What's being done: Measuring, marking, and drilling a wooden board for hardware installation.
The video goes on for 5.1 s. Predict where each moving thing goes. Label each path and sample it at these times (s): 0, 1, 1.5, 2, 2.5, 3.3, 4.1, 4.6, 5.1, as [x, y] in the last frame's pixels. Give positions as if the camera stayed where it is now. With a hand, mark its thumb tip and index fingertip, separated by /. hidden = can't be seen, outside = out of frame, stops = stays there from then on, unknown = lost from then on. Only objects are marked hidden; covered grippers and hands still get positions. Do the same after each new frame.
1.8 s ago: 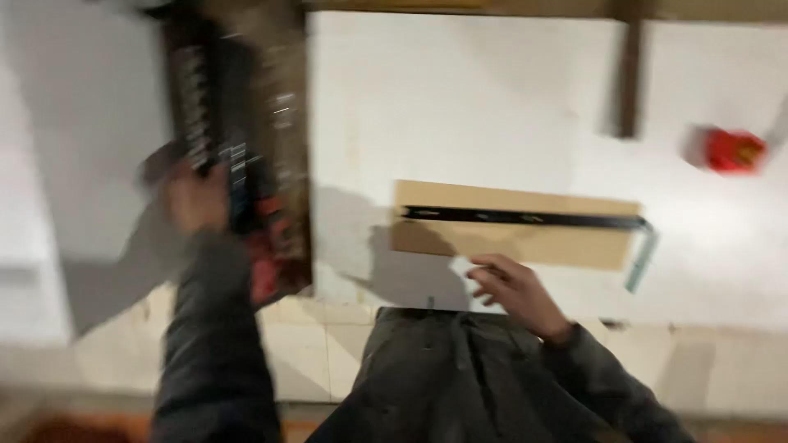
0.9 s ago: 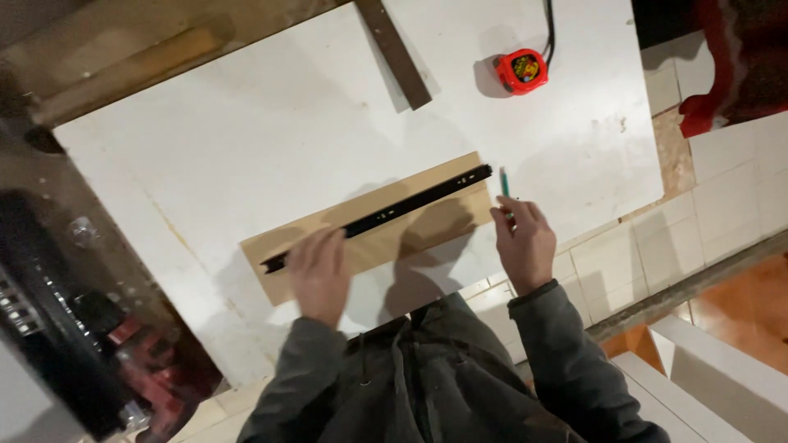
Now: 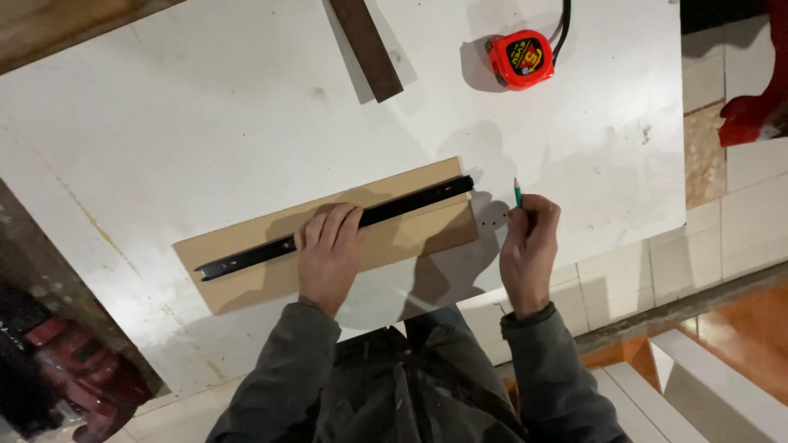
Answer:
black metal drawer slide rail: [339, 226] [317, 244] [326, 246] [328, 245] [328, 245] [333, 245] [323, 237] stops
green pencil: [521, 209] [475, 248] [494, 241] [492, 238] [496, 239] [505, 233] [460, 243] [470, 236] [491, 233]
left hand: [363, 231]/[357, 210] [346, 237]/[339, 221] [359, 237]/[351, 219] [358, 237]/[353, 219] [358, 236]/[353, 219] [359, 234]/[352, 216] [354, 230]/[350, 216] [353, 228]/[348, 214] [350, 229]/[344, 212]
right hand: [515, 211]/[520, 202] [459, 226]/[462, 211] [472, 210]/[477, 202] [469, 201]/[470, 196] [469, 202]/[470, 197] [470, 196]/[471, 193] [473, 196]/[480, 191] [469, 193]/[469, 192] [463, 193]/[463, 193]

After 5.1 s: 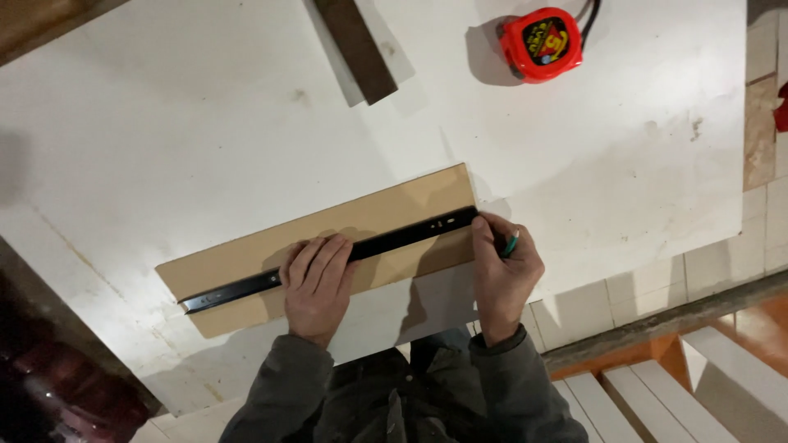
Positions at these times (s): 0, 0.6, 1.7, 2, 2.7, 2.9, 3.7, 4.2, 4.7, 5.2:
black metal drawer slide rail: [332, 258] [321, 268] [284, 280] [289, 277] [292, 276] [292, 275] [311, 269] [289, 289] [304, 286] [307, 284]
green pencil: [510, 246] [487, 246] hidden hidden hidden hidden hidden [481, 269] [493, 278] [492, 275]
left hand: [355, 260]/[348, 244] [331, 277]/[301, 256] [254, 305]/[238, 282] [264, 302]/[250, 278] [270, 301]/[258, 275] [271, 299]/[256, 274] [281, 295]/[270, 271] [281, 301]/[276, 283] stops
right hand: [482, 224]/[481, 222] [460, 231]/[458, 217] [398, 251]/[392, 259] [397, 251]/[392, 254] [398, 254]/[393, 248] [398, 253]/[394, 253] [434, 248]/[430, 240] [454, 252]/[457, 241] [468, 254]/[467, 243] [468, 250]/[467, 241]

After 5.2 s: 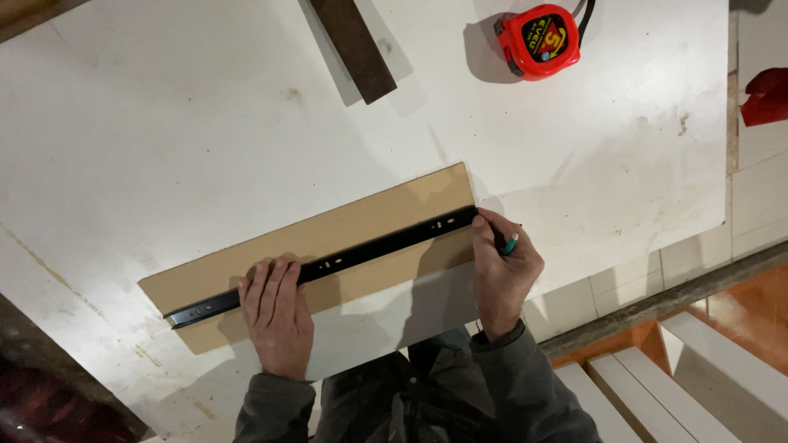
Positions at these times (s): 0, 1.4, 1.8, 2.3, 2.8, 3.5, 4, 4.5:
green pencil: [508, 246] [515, 269] [528, 264] [536, 261] [505, 280] [470, 255] [458, 253] [453, 250]
right hand: [483, 223]/[481, 215] [506, 276]/[515, 246] [523, 262]/[520, 242] [541, 255]/[536, 236] [511, 267]/[518, 253] [447, 248]/[454, 240] [437, 242]/[443, 235] [433, 245]/[437, 235]

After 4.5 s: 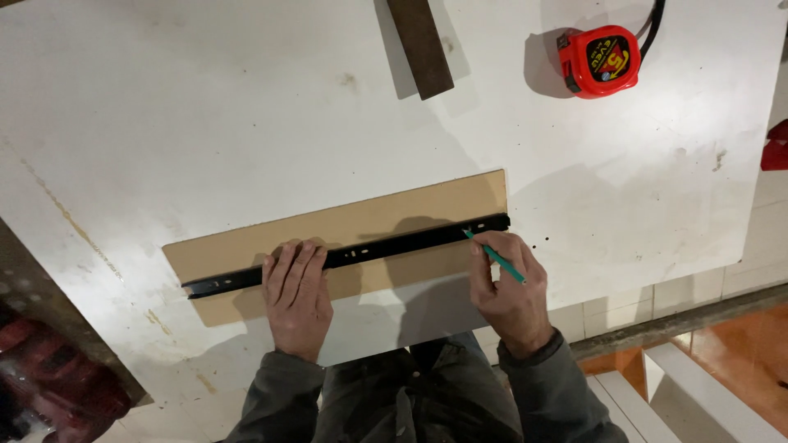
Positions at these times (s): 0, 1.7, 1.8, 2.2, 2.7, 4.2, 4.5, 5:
black metal drawer slide rail: [350, 255] [352, 251] [334, 258] [335, 252] [342, 247] [343, 254] [325, 260] [341, 252]
green pencil: [496, 257] [190, 366] [173, 357] [174, 333] [181, 323] [152, 388] [198, 439] [220, 435]
left hand: [320, 270]/[321, 251] [283, 298]/[281, 254] [217, 316]/[233, 268] [235, 306]/[248, 260] [250, 298]/[267, 251] [316, 293]/[303, 254] [280, 290]/[272, 262] [293, 291]/[290, 255]
right hand: [474, 249]/[482, 240] [190, 362]/[165, 348] [174, 352]/[150, 343] [176, 327]/[156, 318] [180, 318]/[166, 307] [154, 377]/[125, 373] [204, 425]/[169, 423] [229, 429]/[193, 420]

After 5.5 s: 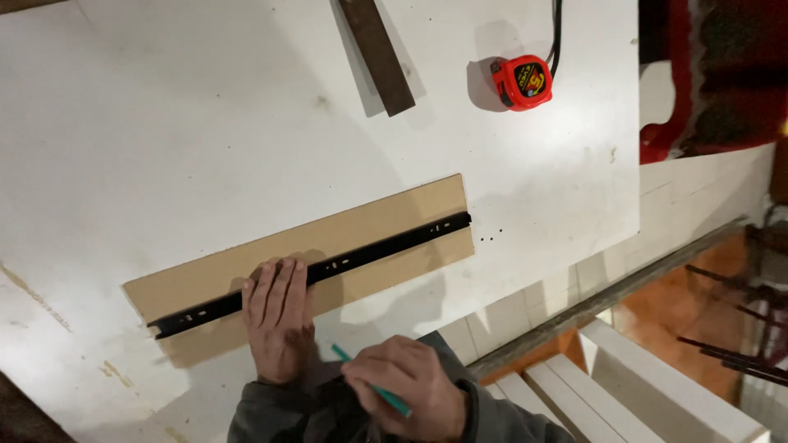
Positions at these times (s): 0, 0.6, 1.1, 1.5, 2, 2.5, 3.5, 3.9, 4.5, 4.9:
black metal drawer slide rail: [318, 271] [292, 261] [155, 159] [120, 134] stops
green pencil: [372, 380] [455, 332] [475, 316] [488, 293] [433, 265] [433, 250] [502, 288] [507, 280] [466, 340] [488, 294]
left hand: [306, 289]/[300, 267] [267, 279]/[263, 260] [141, 177]/[122, 166] [211, 242]/[183, 208] [338, 304]/[334, 255] [347, 301]/[346, 256] [344, 304]/[341, 260] [347, 308]/[343, 260] [340, 307]/[335, 262] [353, 351]/[351, 319]
right hand: [353, 388]/[349, 368] [432, 331]/[436, 314] [450, 306]/[466, 295] [468, 278]/[484, 268] [422, 240]/[437, 247] [422, 225]/[436, 233] [473, 278]/[485, 281] [481, 264]/[488, 265] [450, 318]/[454, 304] [467, 271]/[478, 270]

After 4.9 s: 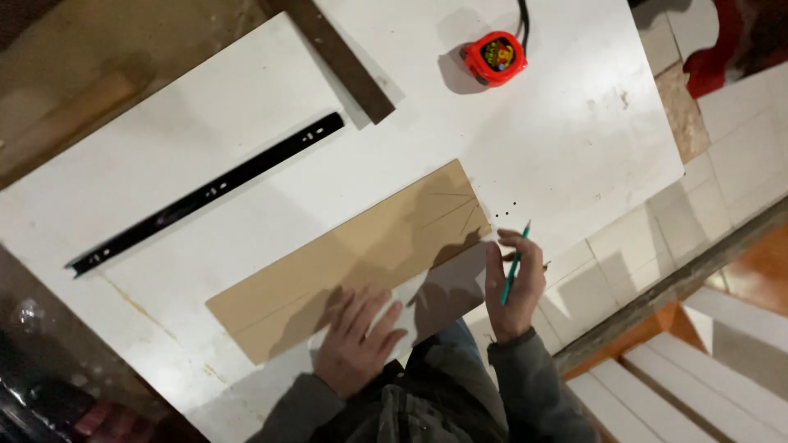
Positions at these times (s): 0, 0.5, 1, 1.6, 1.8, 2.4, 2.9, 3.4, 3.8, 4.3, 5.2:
green pencil: [515, 263] [511, 221] [477, 133] [444, 134] [444, 134] [444, 134] [444, 134] [444, 134] [444, 134] hidden hidden
left hand: [403, 334]/[392, 302] [409, 368]/[394, 342] [412, 377]/[392, 357] [405, 395]/[381, 373] [349, 395]/[318, 377] [145, 433]/outside [160, 424]/outside [170, 433]/outside [80, 425]/[21, 433] outside outside
right hand: [492, 247]/[502, 243] [496, 213]/[501, 207] [479, 158]/[494, 160] [455, 208]/[467, 202] [444, 302]/[449, 294] [363, 366]/[364, 357] [330, 372]/[332, 361] [321, 379]/[322, 369] [174, 404]/[153, 384] [141, 324]/[97, 306] [143, 321]/[103, 294]

